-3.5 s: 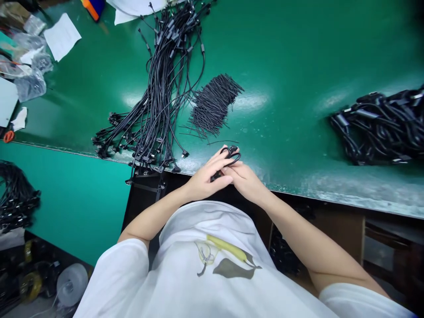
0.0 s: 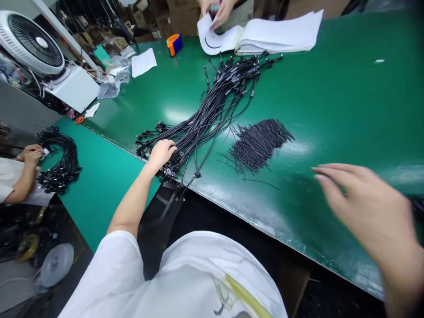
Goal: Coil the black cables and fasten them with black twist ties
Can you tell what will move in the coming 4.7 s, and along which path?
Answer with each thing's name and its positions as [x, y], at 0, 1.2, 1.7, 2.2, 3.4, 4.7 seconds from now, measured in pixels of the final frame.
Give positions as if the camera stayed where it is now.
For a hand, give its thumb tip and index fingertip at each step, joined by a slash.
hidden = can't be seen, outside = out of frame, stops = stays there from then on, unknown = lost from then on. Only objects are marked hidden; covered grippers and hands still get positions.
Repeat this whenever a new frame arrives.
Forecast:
black cable: hidden [290, 66] [312, 121] [245, 211] [233, 174] [243, 210]
left hand: [175, 146]/[176, 143] [164, 135]/[173, 133] [166, 135]/[170, 135] [201, 164]/[207, 164] [209, 178]/[210, 180] [247, 235]/[240, 232]

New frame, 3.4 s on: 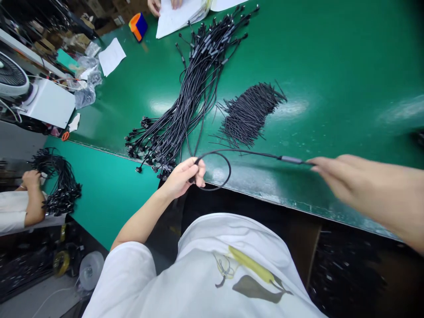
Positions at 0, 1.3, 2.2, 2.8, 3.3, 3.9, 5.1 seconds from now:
black cable: [225, 154] [242, 187] [252, 191] [240, 166] [248, 168] [256, 180] [251, 176]
black twist tie: [258, 154] [258, 154] [258, 154] [266, 154] [238, 175] hidden hidden
left hand: [200, 164]/[204, 165] [252, 210]/[245, 208] [256, 190]/[262, 202] [244, 171]/[248, 176] [246, 176]/[244, 162] [246, 187]/[248, 193] [242, 170]/[252, 169]
right hand: [300, 179]/[297, 175] [236, 172]/[240, 170] [263, 155]/[255, 169] [275, 162]/[278, 165] [248, 184]/[246, 185] [248, 193]/[245, 197] [249, 165]/[253, 173]

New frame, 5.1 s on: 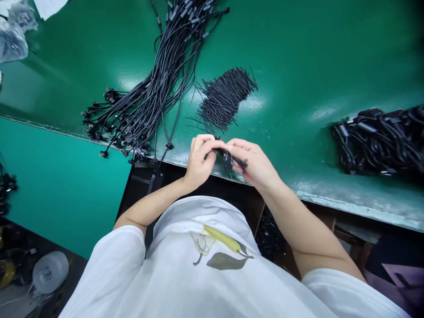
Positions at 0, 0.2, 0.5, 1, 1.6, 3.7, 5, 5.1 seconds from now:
black cable: hidden hidden hidden hidden hidden [181, 116] [195, 68] [176, 77]
left hand: [217, 152]/[227, 150] [221, 167]/[233, 171] [216, 156]/[232, 156] [223, 171]/[229, 177] [225, 166]/[236, 154] [169, 178]/[171, 173] [126, 166]/[128, 159] [147, 163]/[152, 147]
right hand: [225, 146]/[228, 154] [231, 148]/[234, 156] [226, 162]/[223, 169] [231, 159]/[231, 166] [228, 163]/[228, 171] [237, 151]/[230, 134] unknown

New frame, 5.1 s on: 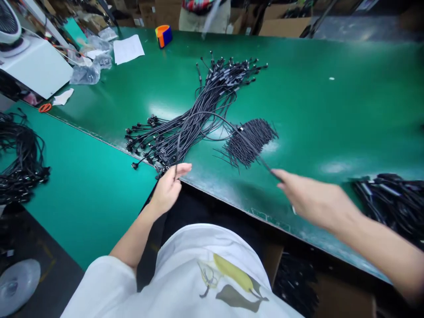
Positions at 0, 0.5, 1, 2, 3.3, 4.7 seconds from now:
black cable: [222, 119] [261, 188] [236, 170] [249, 195] [253, 208] hidden
left hand: [182, 181]/[189, 168] [235, 201]/[237, 214] [216, 168]/[226, 175] [253, 204]/[245, 213] [257, 201]/[254, 219] [240, 204]/[243, 211]
right hand: [281, 181]/[272, 173] [306, 182]/[305, 176] [308, 200]/[301, 186] [253, 203]/[253, 201] [276, 171]/[260, 186] [242, 207]/[237, 206]

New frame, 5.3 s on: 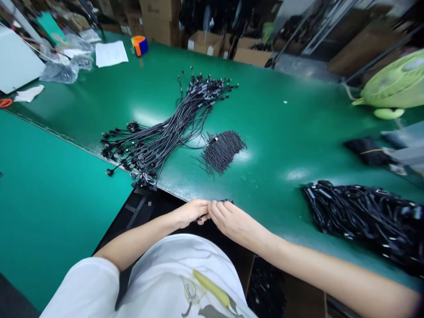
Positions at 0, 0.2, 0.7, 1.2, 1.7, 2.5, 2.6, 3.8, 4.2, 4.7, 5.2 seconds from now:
black cable: [220, 205] [209, 209] [205, 216] [215, 203] [222, 190] [219, 202] [224, 193] [215, 187] [219, 191] [226, 205] [222, 202]
left hand: [219, 207]/[211, 214] [217, 206]/[210, 213] [215, 210]/[213, 214] [216, 200]/[217, 206] [218, 202]/[222, 207] [213, 187]/[223, 203] [222, 203]/[226, 219] [221, 190]/[213, 167] [220, 190]/[219, 182] [229, 208]/[230, 200] [221, 202]/[222, 200]
right hand: [219, 215]/[214, 207] [220, 209]/[216, 207] [218, 215]/[219, 214] [218, 203]/[220, 209] [225, 190]/[225, 200] [224, 200]/[224, 208] [226, 196]/[229, 207] [222, 202]/[219, 190] [224, 202]/[221, 196] [237, 212]/[229, 200] [229, 212]/[224, 202]

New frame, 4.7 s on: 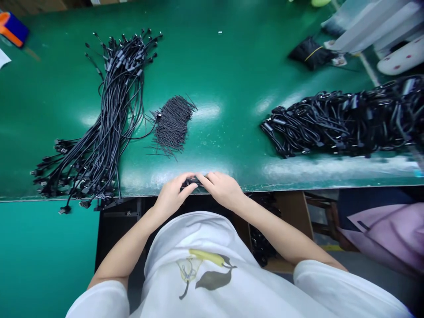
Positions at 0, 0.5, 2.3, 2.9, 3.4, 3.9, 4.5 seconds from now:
black cable: hidden hidden [113, 120] [168, 174] [186, 168] [138, 158] [166, 185]
left hand: [194, 185]/[195, 175] [185, 183]/[188, 179] [58, 215]/[72, 213] [124, 186]/[131, 170] [164, 198]/[169, 203] [86, 172]/[104, 163] [167, 197]/[173, 197]
right hand: [206, 182]/[196, 175] [197, 188]/[190, 180] [131, 49]/[141, 57] [190, 178]/[198, 174] [203, 154]/[209, 150] [215, 158]/[214, 152] [176, 199]/[182, 199]

